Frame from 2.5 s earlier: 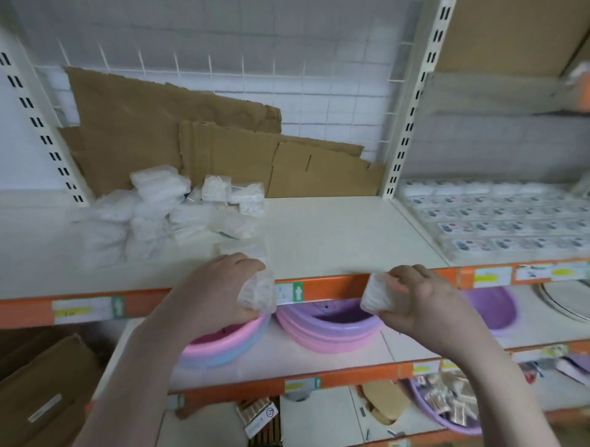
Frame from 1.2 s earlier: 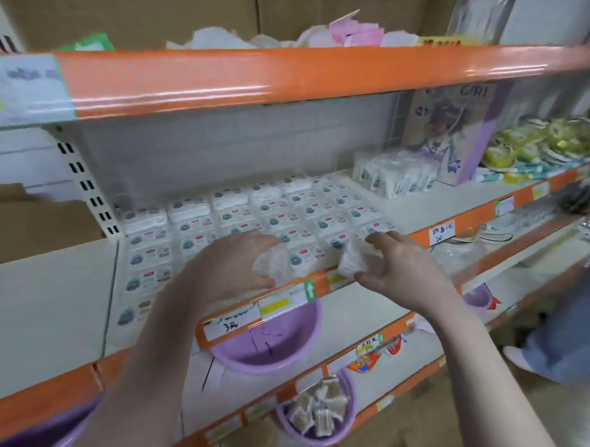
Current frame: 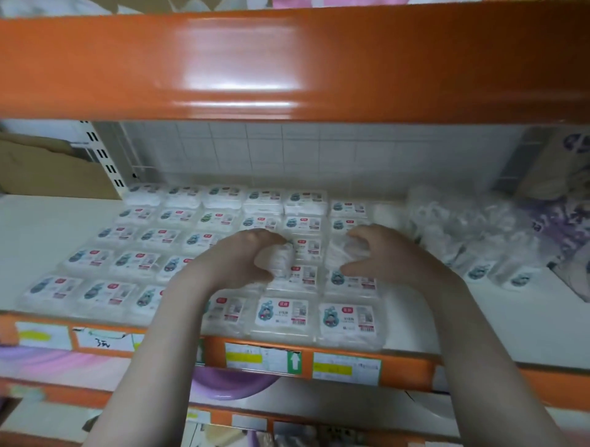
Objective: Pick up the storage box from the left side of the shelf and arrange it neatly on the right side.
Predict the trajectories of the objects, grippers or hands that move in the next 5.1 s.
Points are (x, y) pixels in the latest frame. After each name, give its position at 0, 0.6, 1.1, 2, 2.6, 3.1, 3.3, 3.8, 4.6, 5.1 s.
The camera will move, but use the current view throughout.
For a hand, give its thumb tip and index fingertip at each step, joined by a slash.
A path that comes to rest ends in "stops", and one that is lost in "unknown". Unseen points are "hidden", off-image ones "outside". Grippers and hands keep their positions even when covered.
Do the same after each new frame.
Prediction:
clear flat plastic box with label: (347, 251) (344, 241) (351, 271) (348, 269) (350, 268) (349, 234) (351, 206) stops
clear flat plastic box with label: (275, 260) (265, 260) (262, 261) (258, 263) (256, 263) (255, 263) (255, 263) (251, 264) (182, 286) (81, 270)
left hand: (273, 274)/(290, 235) (271, 273)/(279, 232) (269, 273)/(277, 232) (266, 277)/(275, 235) (265, 276)/(275, 235) (266, 275)/(275, 235) (266, 275)/(275, 236) (263, 275)/(272, 235) (197, 298)/(195, 252) (102, 285)/(118, 240)
right hand: (337, 267)/(343, 229) (353, 247)/(344, 220) (355, 285)/(345, 246) (345, 288)/(318, 249) (346, 285)/(332, 245) (351, 248)/(340, 211) (353, 221)/(348, 192) (346, 220)/(340, 192) (277, 253)/(281, 224) (178, 267)/(193, 249)

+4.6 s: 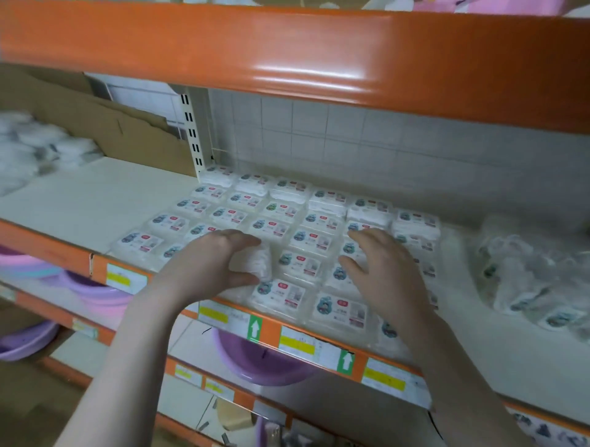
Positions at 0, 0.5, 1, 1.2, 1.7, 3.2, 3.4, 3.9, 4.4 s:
clear flat plastic box with label: (253, 263) (180, 233) (180, 233) (176, 231) (176, 217) (211, 187) stops
left hand: (261, 277)/(264, 235) (180, 247)/(198, 210) (170, 250)/(199, 213) (163, 245)/(195, 218) (176, 198)/(190, 196) (199, 189)/(212, 176) (200, 189)/(212, 175) (191, 190)/(197, 171) (128, 229)/(121, 211)
right hand: (343, 252)/(349, 225) (245, 246)/(260, 232) (236, 246)/(246, 241) (235, 245)/(246, 241) (234, 245)/(247, 238) (236, 247)/(248, 240) (237, 247)/(247, 241) (239, 237)/(253, 225) (199, 246)/(223, 242)

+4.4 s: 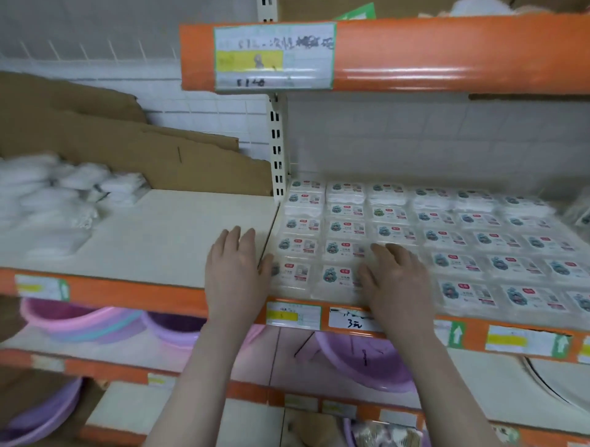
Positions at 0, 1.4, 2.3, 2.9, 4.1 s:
clear flat plastic box with label: (57, 242) (57, 242) (67, 242) (117, 244) (138, 241)
clear round container of floss picks: (72, 217) (72, 217) (72, 217) (86, 216) (80, 219)
left hand: (264, 261)/(247, 244) outside (18, 222)/(21, 201) (81, 222)/(88, 188) (77, 210)/(81, 191)
right hand: (368, 265)/(373, 256) (31, 255)/(60, 243) (49, 261)/(78, 235) (98, 253)/(128, 223) (121, 247)/(147, 225)

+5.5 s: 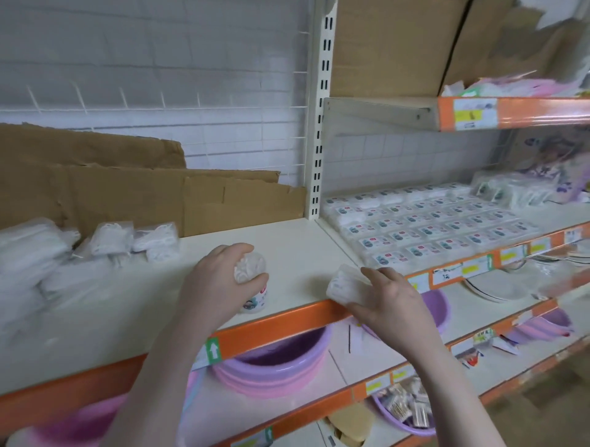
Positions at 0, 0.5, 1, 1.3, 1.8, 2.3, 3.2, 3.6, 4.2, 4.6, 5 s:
clear flat plastic box with label: (350, 288) (452, 261) (424, 228) (413, 220) (412, 222) (418, 221) (420, 222) (419, 229) (424, 226) (416, 226) (402, 208)
clear round container of floss picks: (251, 283) (384, 261) (383, 227) (384, 222) stops
left hand: (264, 272)/(254, 244) (393, 254)/(376, 229) (392, 220)/(378, 201) (393, 214)/(379, 198) (394, 213)/(376, 198) stops
right hand: (347, 301)/(359, 268) (455, 276)/(458, 243) (425, 237)/(428, 214) (414, 228)/(413, 208) (415, 221)/(408, 210) (422, 229)/(412, 215) (418, 227)/(401, 213) (411, 225)/(408, 221) (438, 237)/(410, 223) (424, 233)/(404, 217) (406, 215)/(396, 197)

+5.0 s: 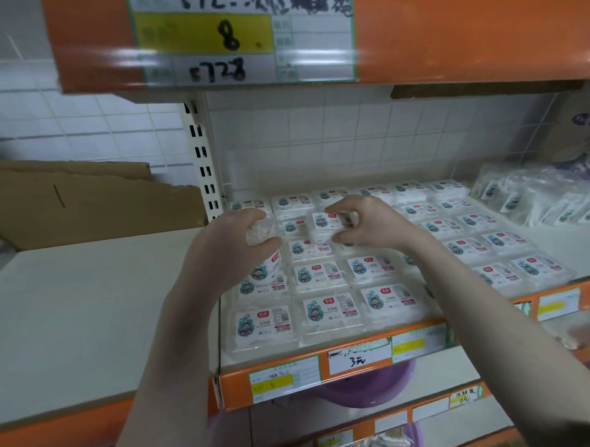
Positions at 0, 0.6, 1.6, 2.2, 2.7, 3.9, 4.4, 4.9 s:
clear flat plastic box with label: (330, 224) (302, 222) stops
clear round container of floss picks: (264, 252) (263, 250) (271, 250) (371, 256) (557, 266) (571, 237) (573, 234) (571, 226)
left hand: (279, 237)/(265, 207) (279, 237)/(265, 206) (287, 241)/(278, 208) (398, 250)/(384, 210) outside/(570, 219) outside/(568, 197) (583, 227)/(586, 202) outside/(570, 212)
right hand: (333, 236)/(325, 205) (303, 235)/(295, 213) (348, 238)/(351, 220) (494, 278)/(501, 264) outside outside outside/(589, 234) outside

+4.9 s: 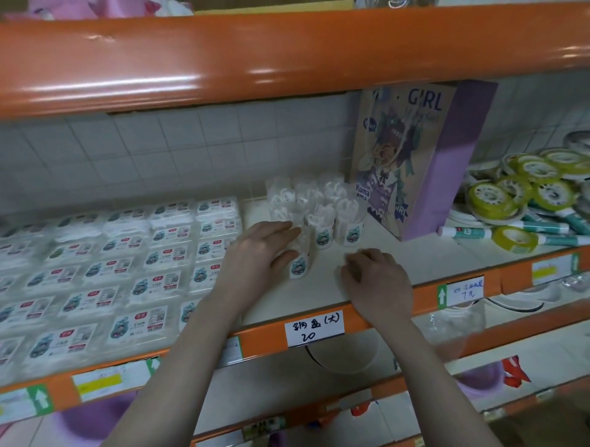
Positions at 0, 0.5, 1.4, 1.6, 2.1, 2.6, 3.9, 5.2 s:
left hand: (293, 255)/(294, 239) (293, 250)/(290, 233) (266, 298)/(243, 278) (225, 317)/(200, 296) outside unknown
right hand: (345, 265)/(349, 262) (346, 265)/(349, 264) (353, 290)/(355, 278) (321, 298)/(324, 279) (69, 391)/(105, 344) outside outside outside

